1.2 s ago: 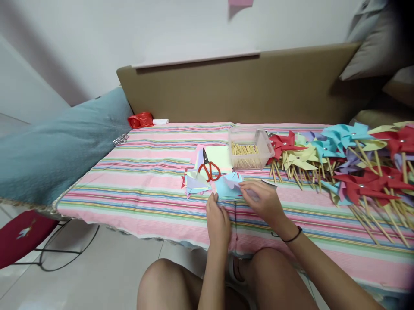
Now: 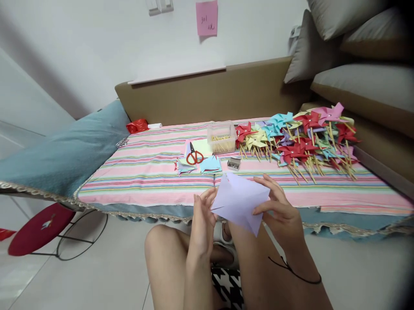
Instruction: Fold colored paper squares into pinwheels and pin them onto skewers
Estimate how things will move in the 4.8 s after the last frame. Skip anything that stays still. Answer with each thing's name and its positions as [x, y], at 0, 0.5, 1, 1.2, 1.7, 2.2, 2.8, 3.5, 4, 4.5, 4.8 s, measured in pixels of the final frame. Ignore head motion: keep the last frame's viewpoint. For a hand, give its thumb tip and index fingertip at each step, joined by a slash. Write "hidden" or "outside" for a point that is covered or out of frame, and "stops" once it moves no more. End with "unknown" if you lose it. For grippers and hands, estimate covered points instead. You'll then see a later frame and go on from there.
purple paper square: [239, 202] [233, 207] [231, 205] [231, 207] [231, 209] [228, 208] [228, 207] [231, 212] [232, 215] stops
left hand: [199, 194]/[217, 188] [227, 204]/[220, 203] [227, 205]/[218, 203] [227, 207]/[219, 205] [227, 205]/[224, 199] [225, 201]/[226, 198] [231, 206]/[226, 200] [223, 201]/[222, 199] [217, 201]/[222, 200] [239, 215]/[230, 205] [235, 210]/[228, 204]
right hand: [256, 205]/[253, 217] [252, 212]/[246, 212] [251, 213]/[245, 215] [250, 213]/[245, 217] [247, 199]/[250, 196] [242, 208]/[234, 205] [238, 205]/[245, 187] [236, 209]/[243, 191] stops

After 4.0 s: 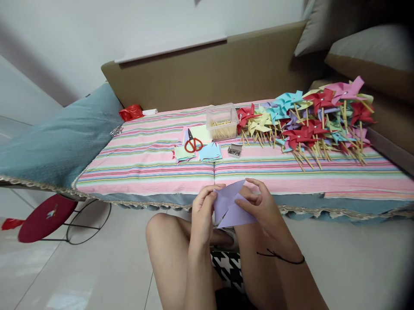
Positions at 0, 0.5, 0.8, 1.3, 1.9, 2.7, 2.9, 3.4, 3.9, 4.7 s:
purple paper square: [232, 205] [235, 208] [231, 207] [231, 206] [234, 194] [230, 208] [231, 209] [242, 184] [238, 194] [214, 189]
left hand: [215, 191]/[221, 190] [239, 205]/[230, 195] [234, 200]/[227, 194] [232, 199]/[223, 190] [223, 191]/[221, 181] [229, 211]/[215, 191] [233, 209]/[216, 190] [236, 189]/[218, 186] [234, 194]/[214, 187] [209, 188]/[198, 188]
right hand: [236, 198]/[245, 180] [237, 199]/[245, 180] [235, 201]/[244, 180] [235, 201]/[244, 180] [241, 191]/[252, 177] [236, 210]/[241, 180] [235, 211]/[238, 182] [242, 187]/[252, 177] [241, 193]/[253, 176] [242, 194]/[244, 188]

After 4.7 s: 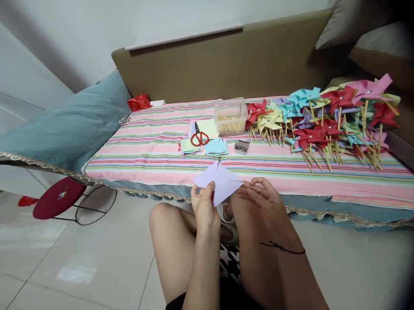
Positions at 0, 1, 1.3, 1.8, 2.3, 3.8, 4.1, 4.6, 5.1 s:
purple paper square: [219, 183] [235, 181] [237, 179] [236, 193] [236, 194] [232, 188] [232, 188] [233, 195] [234, 193]
left hand: [214, 181]/[202, 180] [234, 185]/[216, 182] [234, 185]/[214, 182] [236, 193]/[213, 185] [236, 194]/[215, 185] [233, 190]/[212, 179] [233, 190]/[213, 178] [234, 193]/[213, 182] [234, 194]/[214, 182]
right hand: [247, 189]/[249, 184] [237, 185]/[234, 186] [237, 184]/[236, 187] [244, 191]/[251, 173] [240, 192]/[251, 173] [241, 193]/[236, 192] [241, 192]/[236, 192] [239, 190]/[250, 172] [238, 193]/[252, 171]

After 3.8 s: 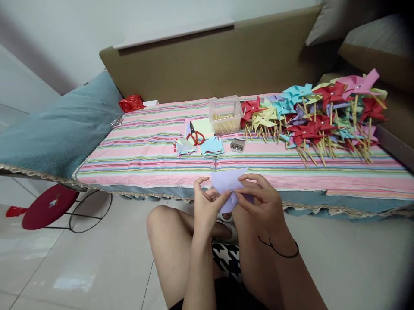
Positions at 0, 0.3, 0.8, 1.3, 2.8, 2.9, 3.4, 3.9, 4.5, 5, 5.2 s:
left hand: [231, 191]/[209, 180] [231, 190]/[210, 178] [232, 194]/[210, 183] [232, 194]/[211, 183] [233, 196]/[214, 182] [225, 190]/[213, 179] [234, 183]/[215, 180] [230, 191]/[208, 184] [227, 192]/[208, 185] [232, 193]/[208, 185] [233, 193]/[210, 185]
right hand: [239, 193]/[234, 193] [239, 192]/[234, 192] [237, 190]/[247, 171] [236, 193]/[249, 170] [235, 195]/[246, 171] [239, 189]/[250, 170] [237, 185]/[256, 175] [244, 187]/[246, 179] [240, 199]/[236, 192] [237, 196]/[236, 195] [236, 197]/[247, 184]

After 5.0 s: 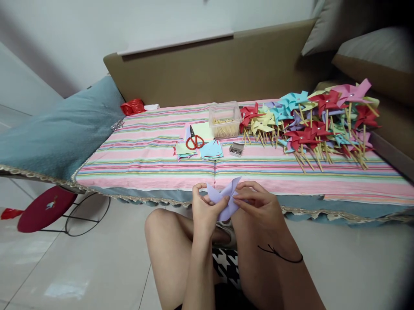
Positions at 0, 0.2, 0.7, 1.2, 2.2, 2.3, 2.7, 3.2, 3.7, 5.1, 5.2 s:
purple paper square: [226, 198] [229, 199] [229, 200] [232, 197] [232, 196] [232, 196] [231, 199] [226, 193] [217, 183] [220, 185] [219, 187]
left hand: [231, 196]/[208, 188] [232, 197]/[209, 188] [233, 198]/[211, 189] [231, 194]/[214, 186] [233, 197]/[211, 185] [233, 197]/[212, 185] [231, 198]/[210, 189] [224, 192]/[205, 185] [215, 178]/[201, 178] [219, 183]/[198, 183] [220, 184]/[199, 184]
right hand: [236, 200]/[235, 199] [235, 201]/[245, 188] [235, 199]/[243, 178] [237, 194]/[249, 177] [236, 194]/[251, 178] [236, 194]/[251, 178] [236, 197]/[247, 178] [237, 187]/[243, 173] [236, 148]/[234, 152] [237, 178]/[239, 179] [232, 185]/[231, 184]

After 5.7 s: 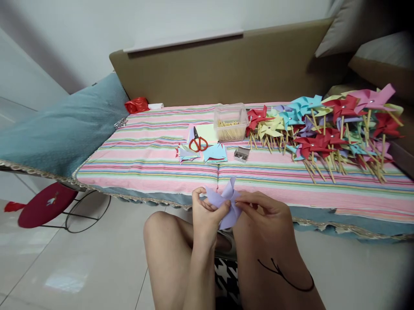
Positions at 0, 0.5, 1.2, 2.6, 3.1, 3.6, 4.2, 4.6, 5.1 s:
purple paper square: [226, 203] [229, 204] [230, 205] [228, 205] [231, 207] [234, 209] [236, 213] [236, 214] [236, 209]
small metal pin: hidden [235, 204] [237, 206] [233, 205] [234, 208] [237, 212] [238, 211] stops
left hand: [231, 199]/[208, 193] [234, 203]/[209, 194] [236, 204]/[210, 195] [232, 204]/[207, 193] [234, 207]/[209, 194] [236, 209]/[211, 191] [237, 213]/[214, 193] [237, 214]/[214, 194] [238, 209]/[214, 189]
right hand: [238, 203]/[237, 203] [238, 205]/[238, 205] [239, 205]/[240, 206] [237, 204]/[241, 206] [237, 207]/[252, 188] [241, 210]/[261, 176] [242, 211]/[262, 174] [242, 211]/[260, 177] [243, 207]/[261, 174]

